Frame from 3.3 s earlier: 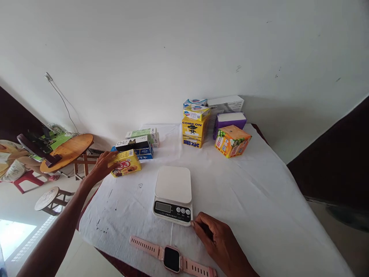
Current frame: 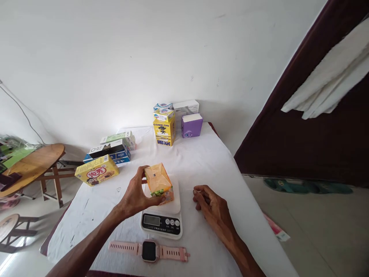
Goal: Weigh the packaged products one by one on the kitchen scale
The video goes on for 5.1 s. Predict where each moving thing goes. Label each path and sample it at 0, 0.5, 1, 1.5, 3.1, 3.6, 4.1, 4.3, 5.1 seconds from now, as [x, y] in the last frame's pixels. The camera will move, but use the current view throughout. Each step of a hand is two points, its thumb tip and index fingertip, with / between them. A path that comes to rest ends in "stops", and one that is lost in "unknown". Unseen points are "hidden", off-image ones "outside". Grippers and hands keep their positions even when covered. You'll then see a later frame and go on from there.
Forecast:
orange tissue pack: [159, 183] [163, 183] [154, 181] [120, 162] [119, 167] stops
yellow and white soap box: [164, 115] [164, 115] [164, 115] [164, 115] [164, 115] [164, 115] [167, 118] [167, 118] [160, 191]
left hand: [165, 197]/[154, 170] [134, 193]/[138, 182] [123, 188]/[129, 189] [140, 204]/[141, 201] [141, 185]/[146, 188] [141, 186]/[146, 188] [143, 189]/[146, 188] [143, 188]/[146, 187] [140, 187]/[145, 187]
right hand: [195, 189]/[194, 192] [178, 194]/[186, 166] [151, 190]/[154, 163] [116, 166]/[124, 152] unknown

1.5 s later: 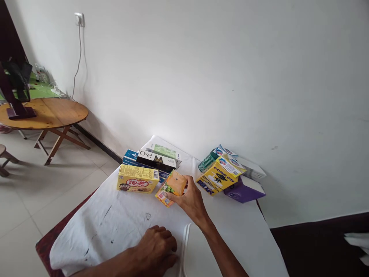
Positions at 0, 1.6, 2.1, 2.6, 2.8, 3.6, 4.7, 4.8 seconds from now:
orange tissue pack: [172, 189] [164, 192] stops
yellow and white soap box: [232, 165] [232, 165] [232, 165] [236, 169] [236, 169] [212, 265] [191, 196] [187, 191]
left hand: [175, 261]/[175, 254] [186, 236]/[186, 241] [184, 236]/[186, 240] [182, 238]/[185, 238] [182, 237]/[185, 238] [181, 235]/[184, 237] [179, 238]/[183, 239] [179, 239]/[183, 238]

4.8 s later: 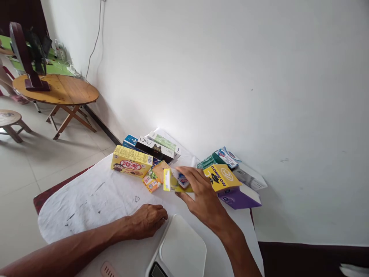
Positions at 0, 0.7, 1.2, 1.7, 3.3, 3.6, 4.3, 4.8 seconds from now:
yellow and white soap box: [178, 180] [167, 167] stops
blue and white soap box: [229, 157] [229, 157] [231, 157] [227, 155] hidden [206, 223] [171, 143] [169, 143]
right hand: [180, 188]/[173, 169] [194, 170]/[194, 154] [236, 161]/[243, 158] [227, 157]/[235, 154] unknown

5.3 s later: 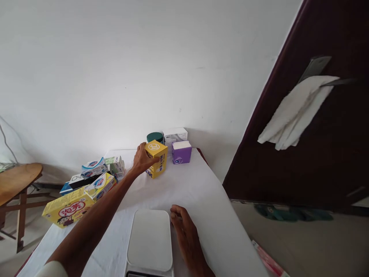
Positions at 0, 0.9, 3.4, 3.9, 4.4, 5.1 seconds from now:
yellow cube-shaped box: [156, 158] [146, 217] [59, 225] stops
purple tissue pack: [182, 152] [182, 152] hidden [150, 227] [149, 229] [128, 170]
left hand: [158, 159]/[148, 144] [139, 256]/[127, 182] [111, 266]/[120, 233] [105, 253]/[117, 235] [115, 234]/[126, 230] [120, 229]/[128, 227]

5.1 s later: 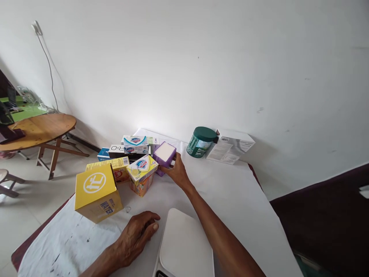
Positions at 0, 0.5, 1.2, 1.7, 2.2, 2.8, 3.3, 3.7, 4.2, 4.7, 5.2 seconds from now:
white carton: [231, 147] [231, 147] [231, 148] [229, 149] [229, 149] [232, 153] [220, 184] [202, 235] [203, 233] [149, 203] [146, 198]
left hand: [157, 224]/[161, 222] [157, 223]/[161, 222] [159, 223]/[162, 222] [160, 224]/[162, 222] [159, 225]/[161, 221] [158, 225]/[161, 221] [157, 232]/[160, 227] [149, 226]/[155, 220] [109, 250]/[114, 244] [100, 240]/[103, 225] [126, 244]/[123, 225]
right hand: [159, 166]/[169, 151] [168, 168]/[179, 150] [229, 144]/[243, 139] [231, 155]/[240, 150] [232, 153]/[240, 148] [234, 160]/[246, 155] unknown

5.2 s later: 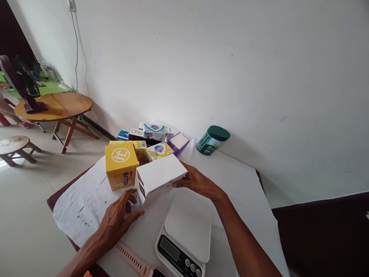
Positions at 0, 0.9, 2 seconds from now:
green lidded jar: [212, 140] hidden [212, 221]
left hand: [140, 209]/[137, 194] [148, 204]/[141, 205] [144, 224]/[142, 221]

